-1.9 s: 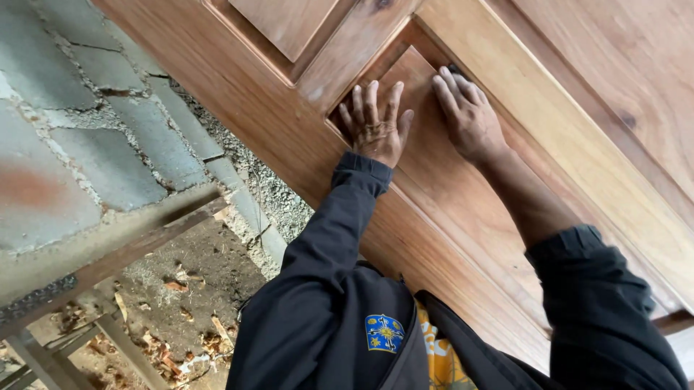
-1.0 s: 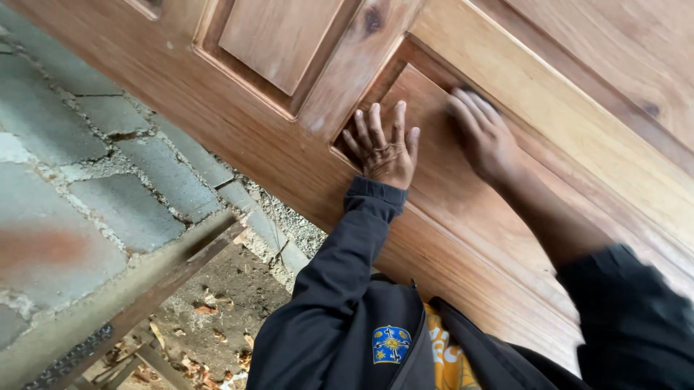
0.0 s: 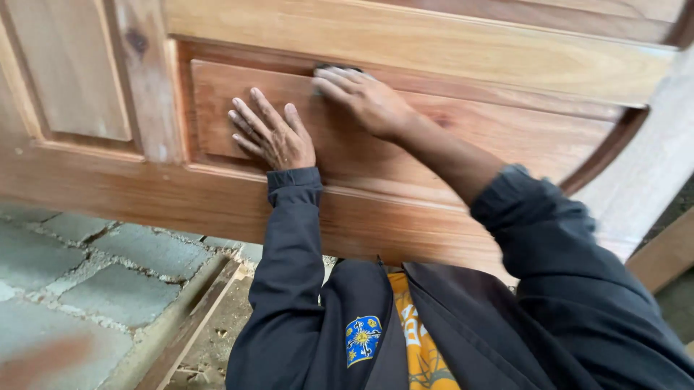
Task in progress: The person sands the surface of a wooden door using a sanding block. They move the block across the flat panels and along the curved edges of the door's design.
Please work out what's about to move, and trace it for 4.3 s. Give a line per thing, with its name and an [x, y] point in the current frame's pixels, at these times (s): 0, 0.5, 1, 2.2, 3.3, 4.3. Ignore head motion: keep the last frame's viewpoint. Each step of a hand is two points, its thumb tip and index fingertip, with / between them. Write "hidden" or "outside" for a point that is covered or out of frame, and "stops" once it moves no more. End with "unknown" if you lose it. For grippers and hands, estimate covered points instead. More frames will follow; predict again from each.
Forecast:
dark grey-green sanding block: [338, 73] [550, 104] [583, 113] [484, 112] [212, 65] [472, 106]
left hand: [288, 105]/[254, 90] [330, 100]/[293, 86] [332, 99]/[296, 86] [320, 107]/[281, 98] [275, 118]/[270, 125] [288, 116]/[282, 111]
right hand: [346, 97]/[322, 82] [559, 134]/[525, 113] [592, 144]/[568, 116] [498, 119]/[470, 109] [233, 73]/[222, 68] [488, 114]/[468, 98]

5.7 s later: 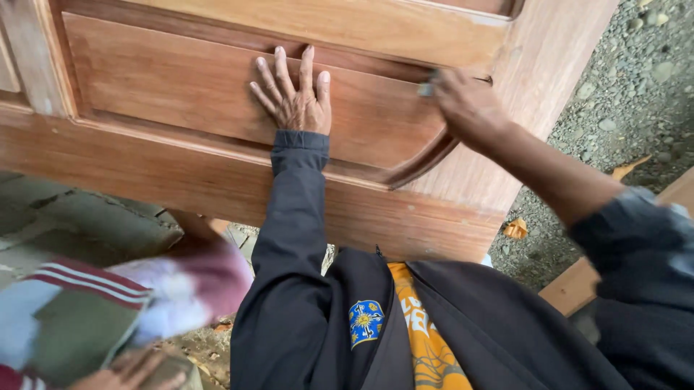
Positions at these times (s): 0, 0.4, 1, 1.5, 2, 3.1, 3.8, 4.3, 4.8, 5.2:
dark grey-green sanding block: [430, 87] [459, 90] [452, 77] [347, 64] [396, 65] [456, 79] [479, 81] [486, 83] [467, 80] [449, 68]
left hand: [325, 72]/[307, 50] [322, 71]/[305, 50] [321, 70]/[304, 46] [307, 74]/[309, 69] [394, 65]/[393, 68] [461, 81]/[457, 76] [475, 85]/[473, 78] [484, 68]/[478, 80] [478, 69]/[466, 78] [453, 69]/[445, 63]
right hand: [449, 101]/[435, 85] [460, 103]/[469, 95] [462, 98]/[460, 90] [341, 88]/[337, 78] [443, 186]/[484, 177] [449, 185]/[487, 178] stops

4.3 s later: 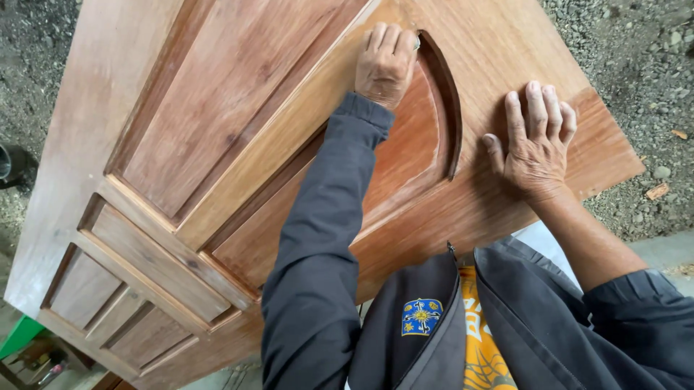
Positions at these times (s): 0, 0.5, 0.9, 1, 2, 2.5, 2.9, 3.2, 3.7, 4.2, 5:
dark grey-green sanding block: [414, 42] [399, 58] [383, 65] [363, 84] [421, 42] [438, 85] [472, 99] [470, 100] [471, 100] [429, 86] [275, 183]
left hand: [401, 36]/[404, 50] [397, 43]/[396, 59] [387, 61]/[375, 67] [373, 75]/[359, 83] [400, 113]/[379, 90] [399, 109]/[381, 88] [415, 59]/[412, 63] [418, 36]/[405, 30] [398, 36]/[393, 39] [319, 134]/[287, 119] [222, 277]/[201, 294]
right hand: [485, 136]/[512, 95] [485, 134]/[512, 95] [484, 134]/[511, 93] [484, 134]/[511, 94] [429, 53]/[430, 55] [434, 82]/[447, 90] [464, 93]/[485, 102] [465, 93]/[484, 102] [466, 96]/[483, 105] [423, 87]/[426, 84] [268, 182]/[267, 179]

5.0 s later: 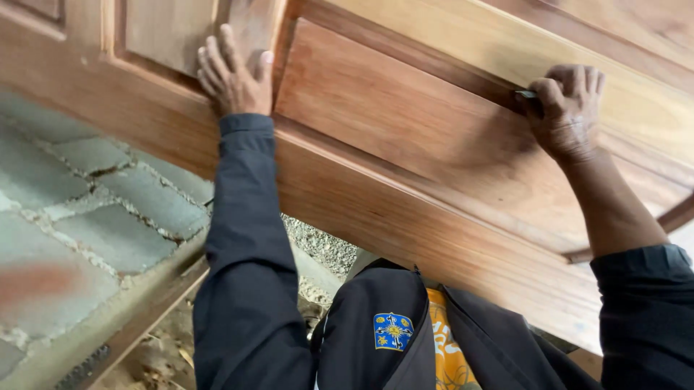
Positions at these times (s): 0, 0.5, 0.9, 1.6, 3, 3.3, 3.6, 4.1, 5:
dark grey-green sanding block: [528, 99] [468, 76] [418, 58] [307, 5] [603, 180] [445, 96] [606, 158] [431, 92] [375, 63]
left hand: [267, 51]/[222, 28] [264, 47]/[214, 25] [265, 48]/[215, 27] [264, 48]/[214, 27] [449, 146]/[437, 105] [368, 124]/[342, 89] [341, 114]/[306, 86] [341, 115]/[307, 88] [235, 42]/[204, 13]

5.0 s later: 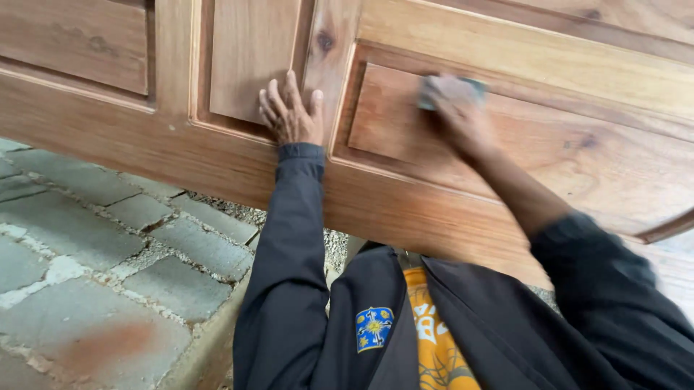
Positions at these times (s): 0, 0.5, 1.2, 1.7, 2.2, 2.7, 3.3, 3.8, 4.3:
dark grey-green sanding block: [452, 94] [387, 80] [466, 126] [468, 132] [442, 132] [411, 135] [432, 152] [405, 159] [419, 164]
right hand: [434, 115]/[427, 94] [386, 101]/[368, 81] [461, 136]/[438, 121] [467, 146]/[437, 128] [443, 145]/[412, 129] [418, 153]/[382, 135] [432, 170]/[400, 153] [409, 181]/[374, 159] [407, 181]/[388, 164]

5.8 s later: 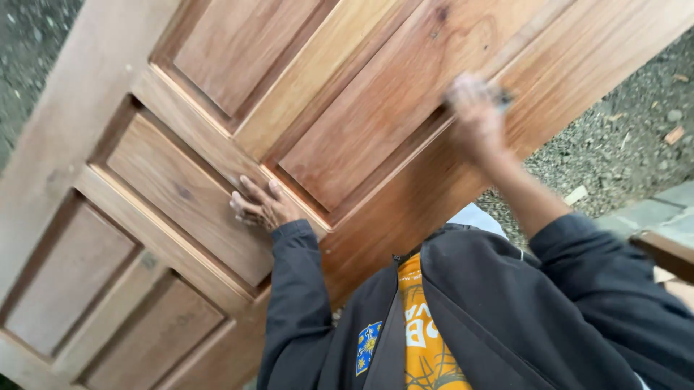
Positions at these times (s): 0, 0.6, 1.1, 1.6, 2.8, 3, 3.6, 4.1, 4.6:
dark grey-green sanding block: [483, 100] [441, 105] [465, 65] [465, 42] [416, 61] [431, 31] outside outside [435, 57]
left hand: [271, 181]/[241, 178] [249, 139]/[216, 138] [249, 139]/[215, 138] [246, 140]/[213, 139] [243, 135]/[212, 133] [244, 133]/[213, 132] [246, 128]/[214, 127] stops
right hand: [462, 105]/[454, 80] [432, 115]/[422, 84] [450, 84]/[440, 50] [444, 59]/[441, 29] [406, 68]/[398, 36] [422, 49]/[407, 20] outside outside [426, 68]/[413, 41]

